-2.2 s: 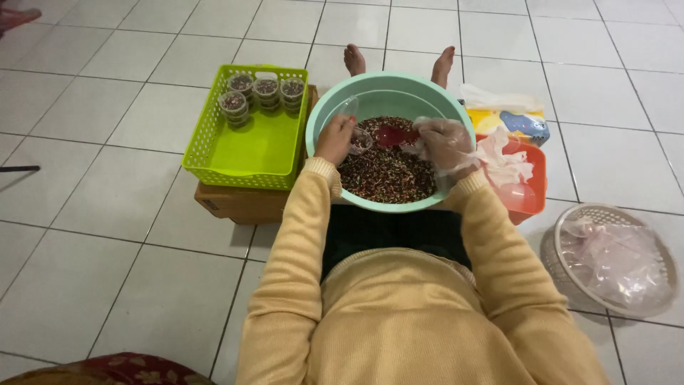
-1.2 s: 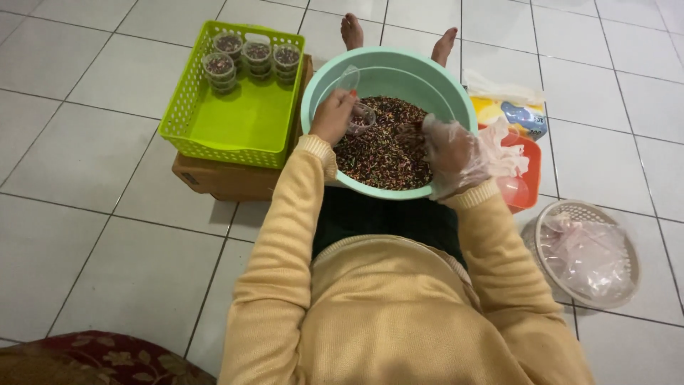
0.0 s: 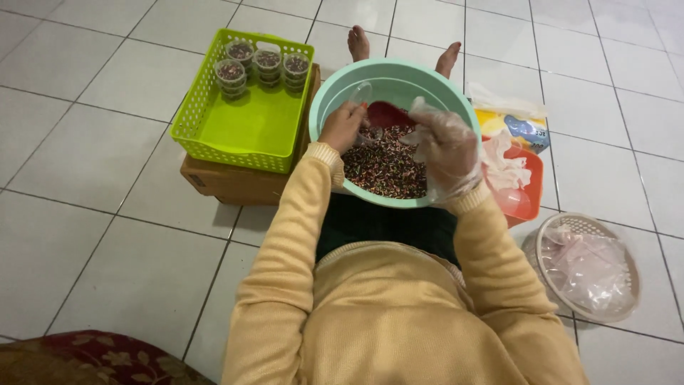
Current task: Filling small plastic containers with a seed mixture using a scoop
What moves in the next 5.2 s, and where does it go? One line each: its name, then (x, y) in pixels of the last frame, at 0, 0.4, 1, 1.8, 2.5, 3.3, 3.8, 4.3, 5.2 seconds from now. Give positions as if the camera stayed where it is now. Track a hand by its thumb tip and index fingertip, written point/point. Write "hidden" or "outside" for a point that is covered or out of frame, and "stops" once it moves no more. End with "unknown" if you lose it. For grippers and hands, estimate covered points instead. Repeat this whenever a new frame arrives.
dark red plastic scoop: (390, 115) (408, 136) (391, 121) (413, 132) (405, 132) (400, 109) (412, 139) (388, 116) (409, 129)
right hand: (426, 120)/(412, 115) (427, 128)/(421, 132) (413, 129)/(406, 116) (437, 126)/(430, 119) (424, 123)/(413, 115) (426, 117)/(418, 113) (427, 129)/(421, 123) (418, 116)/(407, 115) (437, 114)/(430, 111)

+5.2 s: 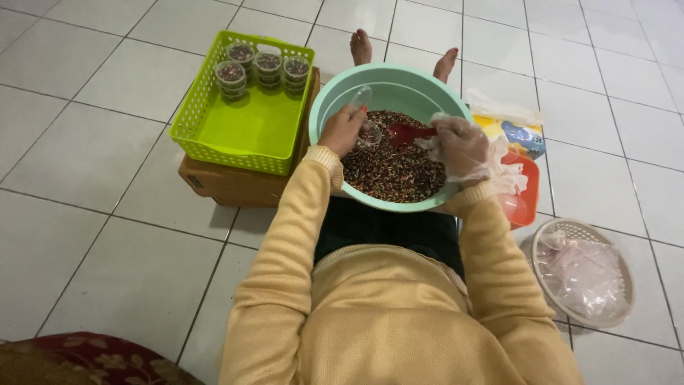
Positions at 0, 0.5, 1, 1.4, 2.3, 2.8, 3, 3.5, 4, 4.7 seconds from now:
dark red plastic scoop: (409, 133) (407, 114) (406, 134) (394, 119) (407, 138) (395, 122) (410, 120) (408, 144) (393, 121) (406, 143)
right hand: (437, 118)/(430, 115) (426, 118)/(418, 112) (433, 128)/(422, 121) (415, 121)/(407, 115) (428, 128)/(423, 120) (421, 124)/(414, 120) (433, 120)/(426, 117) (434, 129)/(425, 126) (429, 127)/(415, 120) (432, 129)/(424, 129)

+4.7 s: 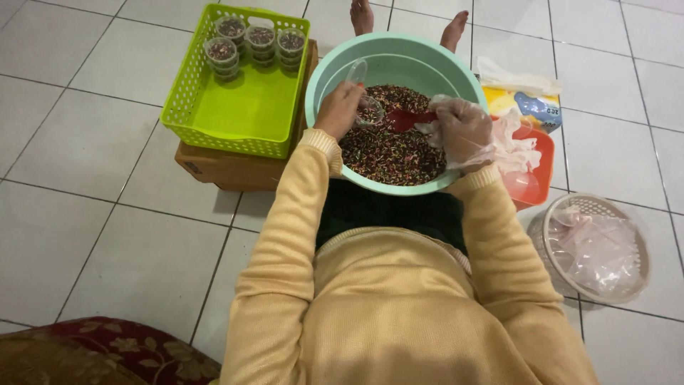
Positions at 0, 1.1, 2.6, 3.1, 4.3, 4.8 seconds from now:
dark red plastic scoop: (409, 120) (405, 115) (414, 105) (409, 108) (413, 118) (408, 99)
right hand: (437, 104)/(429, 104) (427, 103)/(420, 100) (451, 95)/(443, 86) (424, 98)/(418, 98) (430, 106)/(427, 104) (444, 91)/(433, 90)

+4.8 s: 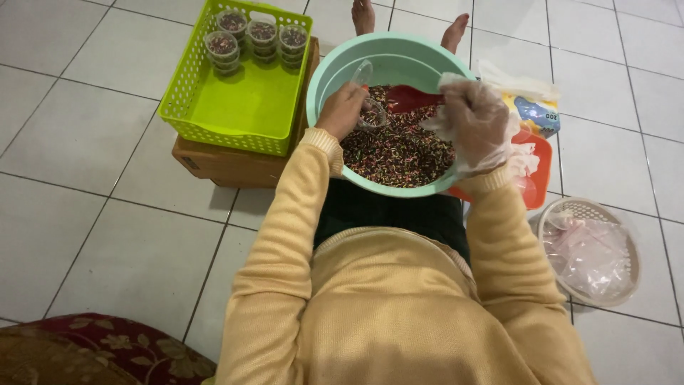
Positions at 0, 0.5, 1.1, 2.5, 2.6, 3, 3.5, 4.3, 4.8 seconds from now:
dark red plastic scoop: (411, 99) (404, 114) (410, 92) (413, 106) (413, 116) (413, 119) (400, 98) (423, 124) (398, 96)
right hand: (448, 93)/(437, 91) (423, 109)/(411, 105) (438, 95)/(428, 89) (439, 101)/(431, 99) (434, 104)/(428, 104) (435, 111)/(428, 104) (433, 100)/(424, 93) (448, 112)/(441, 107) (430, 100)/(415, 93)

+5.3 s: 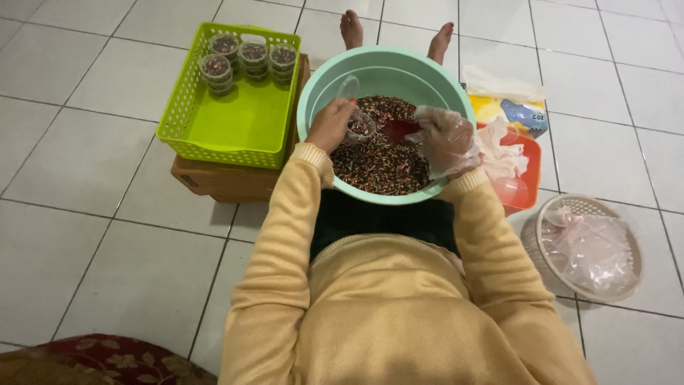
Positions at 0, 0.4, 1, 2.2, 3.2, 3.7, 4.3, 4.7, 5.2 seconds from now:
dark red plastic scoop: (401, 128) (407, 116) (397, 129) (395, 117) (378, 112) (397, 111) (406, 112) (396, 109) (397, 128)
right hand: (418, 121)/(409, 115) (429, 103)/(423, 101) (407, 114)/(401, 115) (414, 112)/(408, 113) (398, 118)/(393, 109) (424, 103)/(415, 101) (434, 106)/(426, 100) (415, 103)/(405, 98) (423, 113)/(415, 111)

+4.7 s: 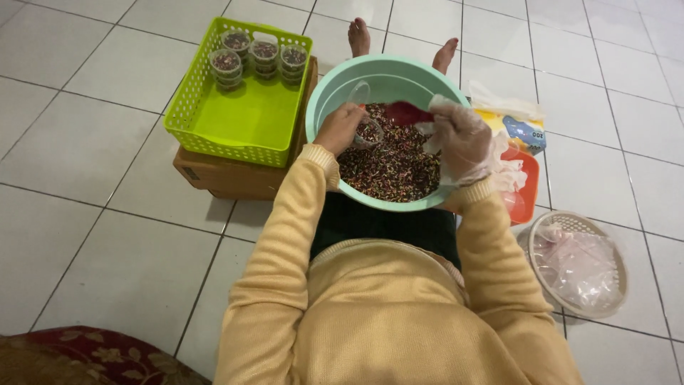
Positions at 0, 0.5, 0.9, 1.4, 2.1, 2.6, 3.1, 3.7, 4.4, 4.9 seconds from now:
dark red plastic scoop: (407, 113) (404, 133) (416, 115) (405, 126) (411, 114) (404, 133) (403, 135) (404, 112) (400, 135) (409, 122)
right hand: (426, 109)/(417, 104) (431, 120)/(423, 117) (444, 110)/(436, 107) (426, 115)/(416, 110) (443, 109)/(433, 107) (417, 125)/(411, 120) (428, 121)/(421, 118) (444, 118)/(433, 112) (421, 128)/(412, 124) (445, 117)/(439, 113)

